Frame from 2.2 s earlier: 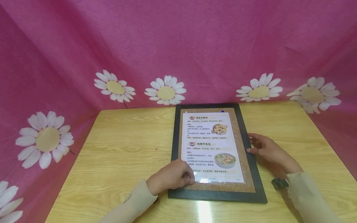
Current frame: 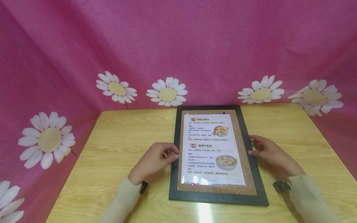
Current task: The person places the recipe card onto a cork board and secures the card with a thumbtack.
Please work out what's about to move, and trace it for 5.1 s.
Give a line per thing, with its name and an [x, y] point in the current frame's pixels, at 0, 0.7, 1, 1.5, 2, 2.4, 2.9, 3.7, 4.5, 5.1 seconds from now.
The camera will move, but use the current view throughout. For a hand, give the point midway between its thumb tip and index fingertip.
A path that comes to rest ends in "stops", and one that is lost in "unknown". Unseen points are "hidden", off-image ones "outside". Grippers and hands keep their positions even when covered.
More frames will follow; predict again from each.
pale pink thumbtack: hidden hidden hidden hidden hidden hidden hidden [169, 144] [211, 192] [211, 192]
left hand: [180, 154] [168, 148] [164, 146] [161, 147] [161, 148] [161, 149] [162, 149] [172, 143] [188, 153] [211, 179]

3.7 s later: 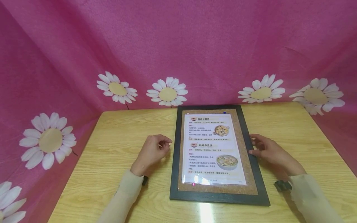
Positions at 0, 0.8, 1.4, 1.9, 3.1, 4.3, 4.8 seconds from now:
pale pink thumbtack: [170, 144] [241, 188] stops
left hand: [172, 143] [189, 153] [212, 179] [213, 187] [241, 186] stops

